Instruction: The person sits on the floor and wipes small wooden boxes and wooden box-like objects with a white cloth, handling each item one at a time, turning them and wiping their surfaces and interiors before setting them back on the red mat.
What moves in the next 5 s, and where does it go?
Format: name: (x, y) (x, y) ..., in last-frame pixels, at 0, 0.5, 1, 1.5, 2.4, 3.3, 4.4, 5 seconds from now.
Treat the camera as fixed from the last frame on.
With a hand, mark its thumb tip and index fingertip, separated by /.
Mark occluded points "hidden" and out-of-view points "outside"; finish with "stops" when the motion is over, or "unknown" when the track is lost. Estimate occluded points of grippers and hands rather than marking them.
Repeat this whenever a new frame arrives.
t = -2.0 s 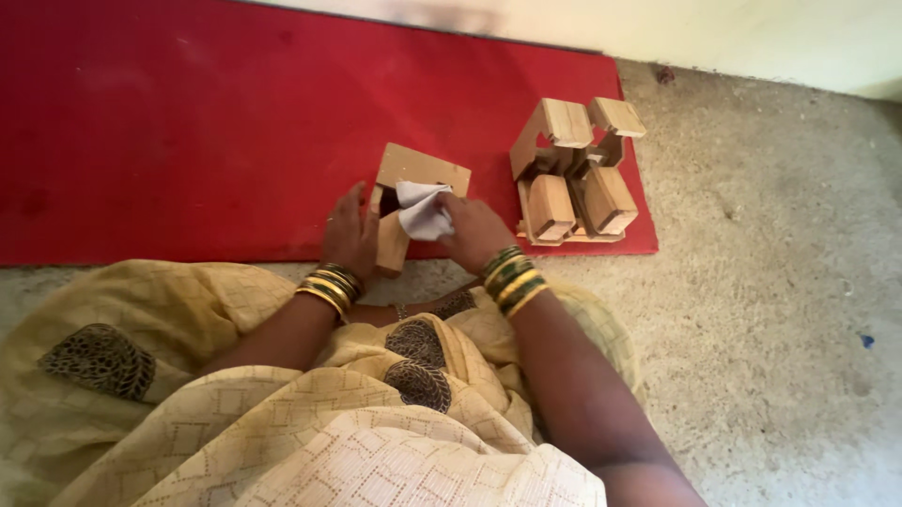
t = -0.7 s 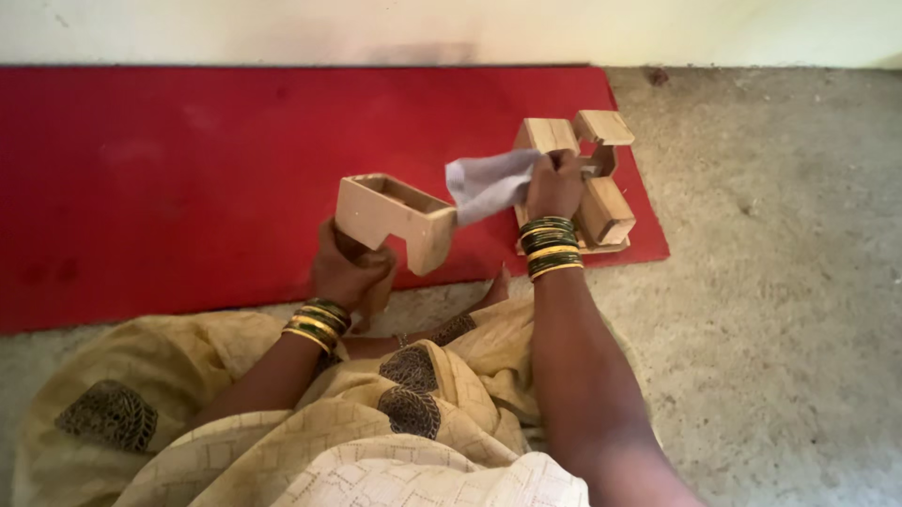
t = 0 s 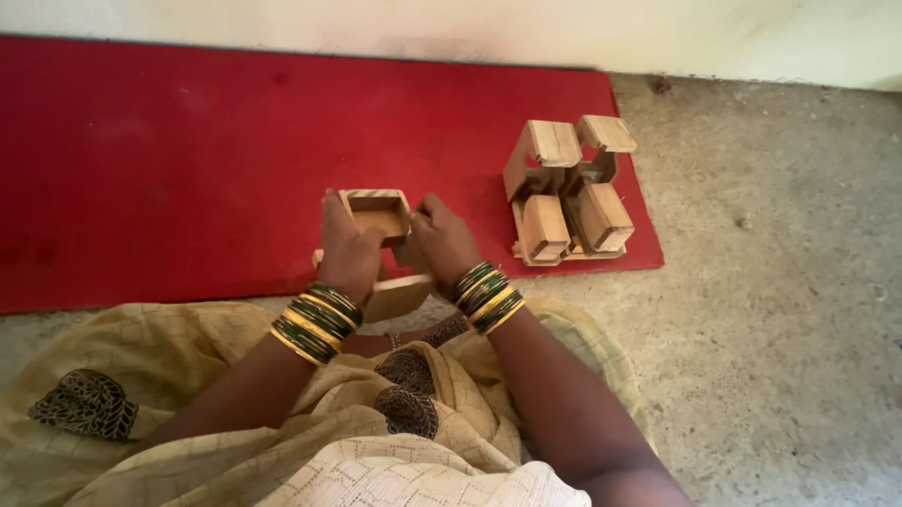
wooden toy truck: (381, 253) (385, 267) (396, 263) (391, 260) (384, 256) (336, 219) (314, 172) (273, 186)
white cloth: (439, 191) (390, 197) (414, 199) (400, 208) (438, 260) (401, 251) (392, 283) (399, 283)
left hand: (372, 217)/(338, 182) (370, 204)/(357, 185) (377, 214)/(363, 187) (367, 209)/(354, 184) (368, 200)/(355, 175) (302, 159)/(290, 148) (340, 226)/(297, 184) (303, 231)/(256, 184)
right hand: (415, 213)/(419, 218) (384, 228)/(381, 213) (416, 207)/(415, 197) (413, 219)/(406, 212) (424, 224)/(420, 222) (398, 230)/(395, 222) (379, 273)/(374, 261) (384, 273)/(381, 259)

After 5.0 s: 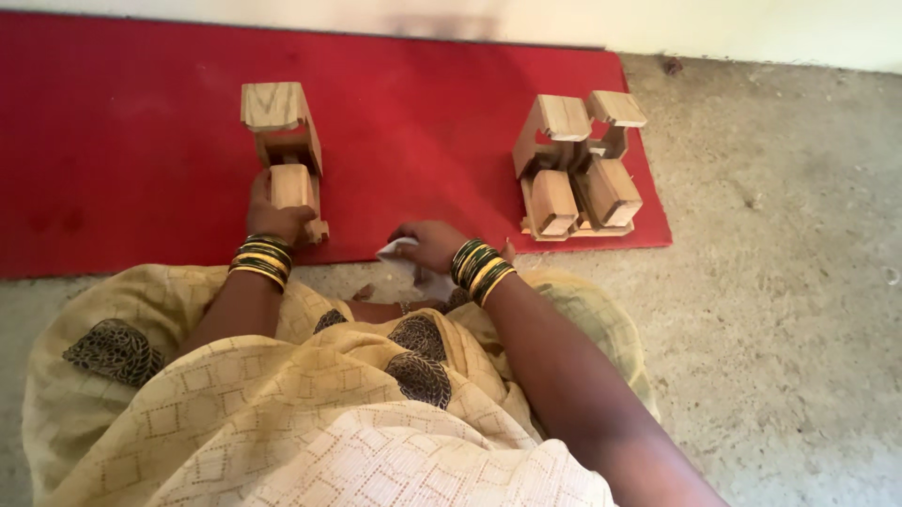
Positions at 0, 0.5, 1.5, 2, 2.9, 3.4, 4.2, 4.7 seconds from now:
wooden toy truck: (551, 166) (551, 166) (551, 166) (551, 166) (551, 166) (551, 169) (468, 168) (440, 179)
white cloth: (409, 259) (422, 251) (454, 227) (478, 237) (507, 205) hidden hidden (501, 181)
left hand: (316, 207)/(270, 160) (313, 210)/(272, 183) (320, 332)/(319, 287) (365, 365)/(378, 330) (381, 367)/(372, 360) (400, 368)/(391, 369) (435, 332)/(428, 330) (429, 295)/(426, 281)
right hand: (394, 248)/(391, 236) (423, 233)/(408, 238) (461, 202)/(447, 205) (489, 222)/(467, 218) (524, 191)/(509, 187) (549, 194)/(569, 174) (451, 200)/(478, 175) (513, 176)/(509, 158)

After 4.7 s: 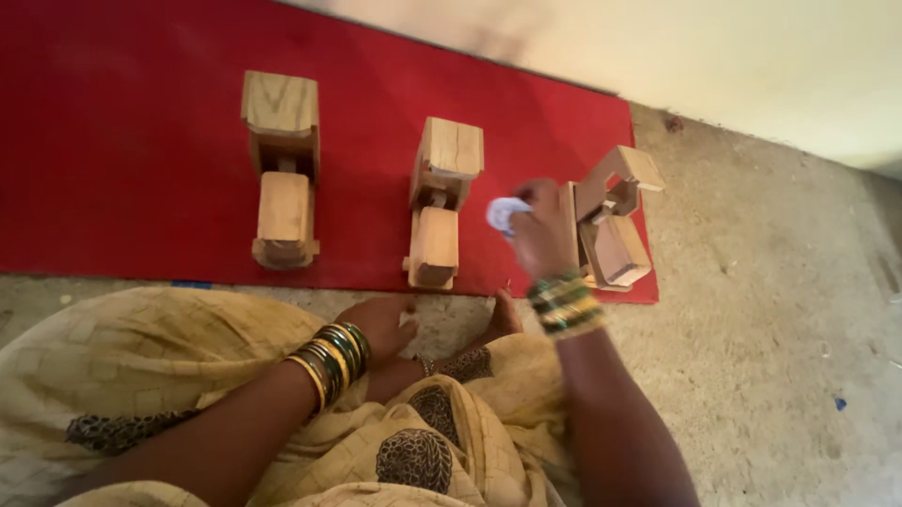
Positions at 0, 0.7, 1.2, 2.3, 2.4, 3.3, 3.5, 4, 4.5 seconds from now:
white cloth: (506, 215) (468, 222) (442, 295) (466, 252) (452, 284) (419, 217) (408, 232) (389, 255) (407, 242)
left hand: (415, 326)/(409, 307) (430, 322)/(415, 264) (427, 306)/(425, 279) (416, 301)/(408, 284) (417, 309)/(415, 287) (423, 221)/(425, 194) (409, 247)/(410, 234) (389, 261)/(374, 252) (389, 245)/(398, 236)
right hand: (519, 213)/(517, 193) (476, 223)/(465, 211) (462, 302)/(459, 286) (465, 255)/(461, 246) (462, 284)/(455, 281) (443, 285)/(442, 223) (439, 275)/(439, 213) (441, 279)/(431, 219) (427, 260)/(421, 218)

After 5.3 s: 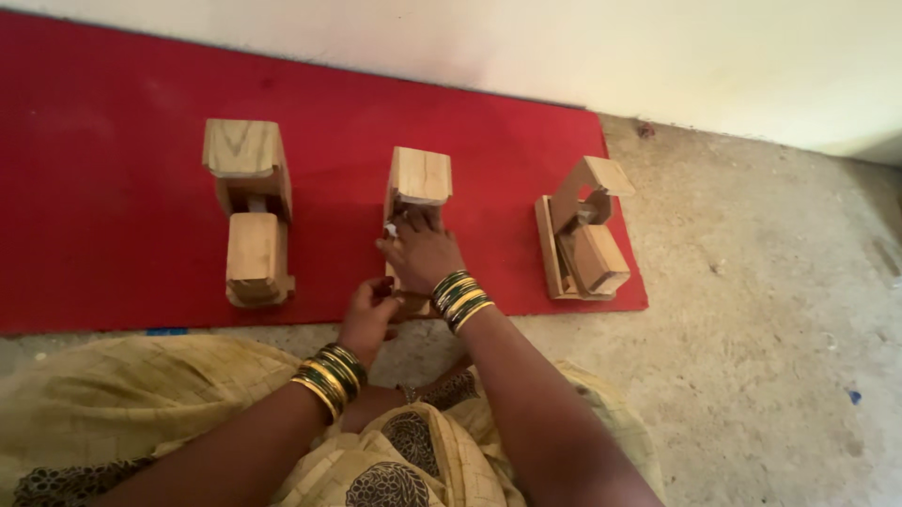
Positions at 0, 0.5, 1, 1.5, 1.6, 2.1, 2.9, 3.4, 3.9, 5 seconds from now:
white cloth: (392, 230) (388, 231) (387, 240) (412, 225) (413, 226) (409, 228) (401, 232) (400, 233) (402, 236) hidden
right hand: (384, 248)/(398, 225) (391, 244)/(396, 228) (385, 241)/(399, 204) (397, 238)/(415, 228) (395, 235)/(413, 227) (395, 231)/(409, 234) (405, 229)/(416, 220) (398, 234)/(411, 224) (394, 244)/(411, 216) (394, 236)/(410, 234)

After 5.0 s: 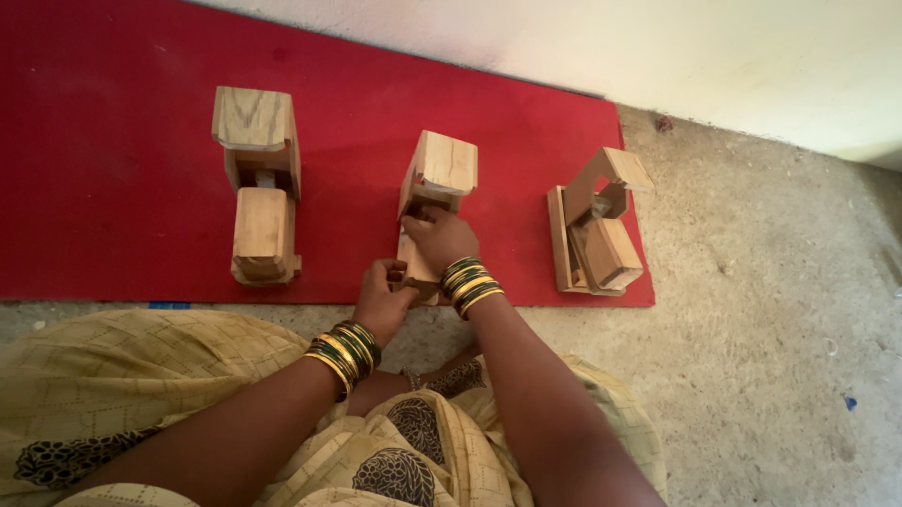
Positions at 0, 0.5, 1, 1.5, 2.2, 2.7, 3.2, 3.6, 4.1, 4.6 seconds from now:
wooden toy truck: (431, 211) (435, 213) (432, 212) (432, 214) (431, 213) (426, 212) (426, 212) (412, 208) (405, 208) (405, 210)
white cloth: hidden (399, 227) (400, 237) (404, 236) (451, 244) (397, 318) (360, 271) (385, 210) (375, 198) (393, 215)
left hand: (414, 288)/(401, 266) (417, 288)/(407, 268) (415, 288)/(402, 267) (428, 291)/(403, 263) (419, 283)/(403, 256) (412, 274)/(416, 277) (354, 234)/(351, 214) (422, 220)/(394, 186) (380, 209)/(378, 186) (404, 226)/(396, 200)
right hand: (403, 219)/(418, 218) (410, 221)/(413, 214) (411, 208)/(419, 215) (424, 206)/(435, 223) (448, 257)/(443, 263) (405, 302)/(401, 271) (509, 284)/(512, 257) (476, 283)/(478, 249) (445, 296)/(445, 259) (452, 314)/(447, 275)

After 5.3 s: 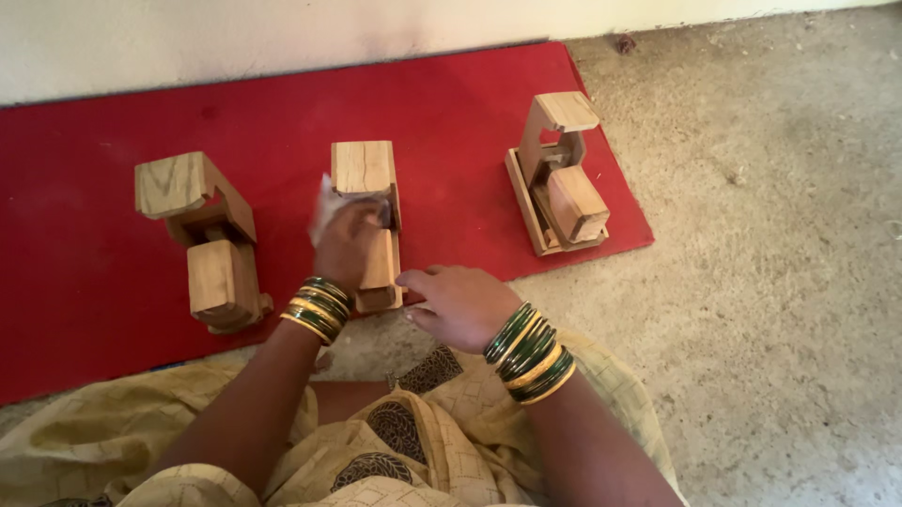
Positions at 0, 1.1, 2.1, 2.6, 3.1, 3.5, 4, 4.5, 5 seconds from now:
white cloth: (335, 207) (336, 222) (370, 214) (384, 212) (395, 232) (396, 224) (401, 228) (406, 232) (410, 236)
left hand: (372, 224)/(373, 215) (388, 232)/(368, 204) (404, 248)/(406, 225) (401, 244)/(398, 222) (400, 242)/(393, 221) (404, 249)/(393, 231) (407, 249)/(397, 239) (406, 244)/(397, 236) (412, 235)/(406, 233)

